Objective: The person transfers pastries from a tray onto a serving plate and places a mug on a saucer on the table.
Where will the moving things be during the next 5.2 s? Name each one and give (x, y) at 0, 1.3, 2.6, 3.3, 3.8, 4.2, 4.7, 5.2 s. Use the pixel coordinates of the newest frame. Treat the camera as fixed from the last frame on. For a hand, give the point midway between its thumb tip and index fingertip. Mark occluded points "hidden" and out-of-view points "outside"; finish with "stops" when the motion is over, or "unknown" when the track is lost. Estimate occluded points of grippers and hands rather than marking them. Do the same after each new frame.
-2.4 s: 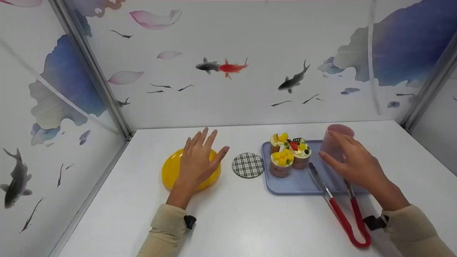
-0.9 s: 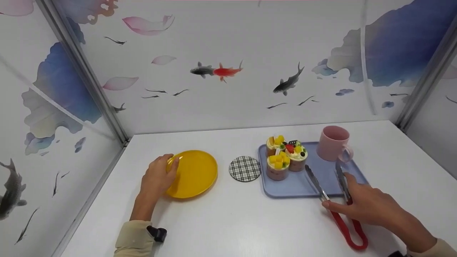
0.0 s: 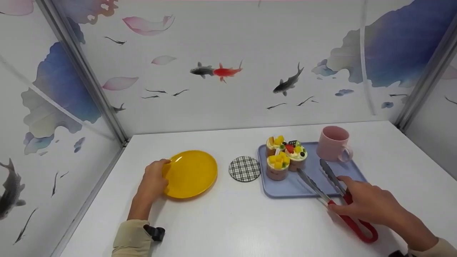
metal tongs with red handles: (337, 200) (335, 180) (328, 171) (323, 169) (326, 167) (328, 165) (329, 165) (330, 163)
strawberry-topped cream cupcake: (296, 156) (296, 156) (300, 153) (300, 152) (303, 149) (304, 147) (305, 147) (306, 144)
right hand: (337, 195) (334, 183) (329, 180) (323, 174) (327, 174) (329, 174) (330, 172) (333, 172)

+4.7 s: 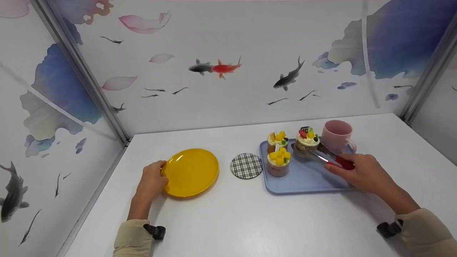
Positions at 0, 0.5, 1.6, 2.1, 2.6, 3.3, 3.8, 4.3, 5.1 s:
metal tongs with red handles: (332, 160) (333, 158) (330, 154) (326, 154) (316, 153) (300, 153) (288, 154) (278, 155) (260, 157)
strawberry-topped cream cupcake: (307, 142) (308, 139) (303, 136) (298, 135) (289, 133) (274, 135) (260, 137) (251, 138) (234, 141)
right hand: (333, 167) (336, 167) (331, 159) (326, 159) (318, 159) (301, 159) (288, 160) (279, 160) (262, 160)

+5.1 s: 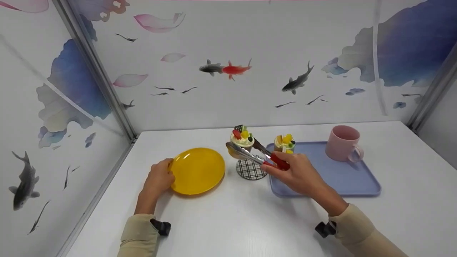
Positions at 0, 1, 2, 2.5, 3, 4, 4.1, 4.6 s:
metal tongs with red handles: (268, 158) (247, 166) (229, 167) (225, 166) (220, 164) (218, 165) (220, 166) (226, 167)
strawberry-topped cream cupcake: (241, 142) (222, 154) (206, 157) (203, 157) (198, 155) stops
right hand: (269, 162) (247, 173) (231, 173) (226, 170) (221, 168) (220, 170) (221, 171) (228, 172)

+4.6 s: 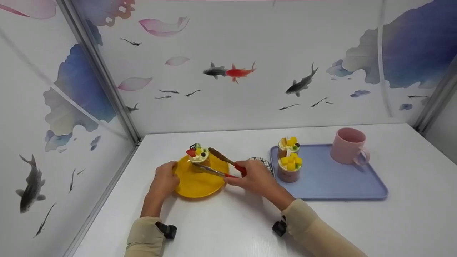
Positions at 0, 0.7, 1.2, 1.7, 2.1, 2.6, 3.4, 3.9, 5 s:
metal tongs with red handles: (231, 170) (241, 170) (253, 169) (266, 165) (274, 164) (286, 163) (304, 165) (314, 168) (325, 174)
right hand: (232, 175) (243, 175) (255, 173) (267, 171) (275, 171) (287, 168) (305, 169) (314, 174) (326, 177)

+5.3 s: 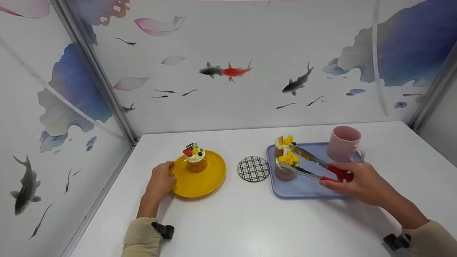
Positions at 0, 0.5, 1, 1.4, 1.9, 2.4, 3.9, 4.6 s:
metal tongs with red handles: (325, 172) (323, 179) (316, 179) (313, 177) (314, 176) (313, 176) (311, 175) (306, 174)
mango-topped mousse cake: (286, 167) (286, 167) (288, 166) (287, 166) (287, 166) (287, 166) (284, 163) (278, 162)
right hand: (327, 175) (324, 182) (317, 183) (314, 180) (315, 180) (314, 181) (313, 178) (308, 178)

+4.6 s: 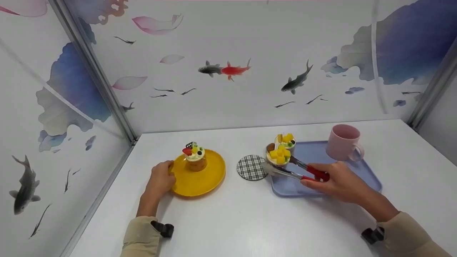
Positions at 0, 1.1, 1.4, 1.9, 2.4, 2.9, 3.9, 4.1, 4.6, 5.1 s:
metal tongs with red handles: (305, 173) (280, 174) (273, 173) (265, 173) (256, 172) (246, 173) (235, 177) (236, 179) (237, 180) (242, 180)
mango-topped mousse cake: (277, 160) (253, 164) (246, 162) (237, 161) (229, 162) (218, 164) (204, 172) (203, 172) (200, 173) (197, 173)
right hand: (307, 176) (281, 179) (275, 180) (266, 177) (257, 176) (247, 178) (238, 185) (239, 187) (239, 187) (244, 188)

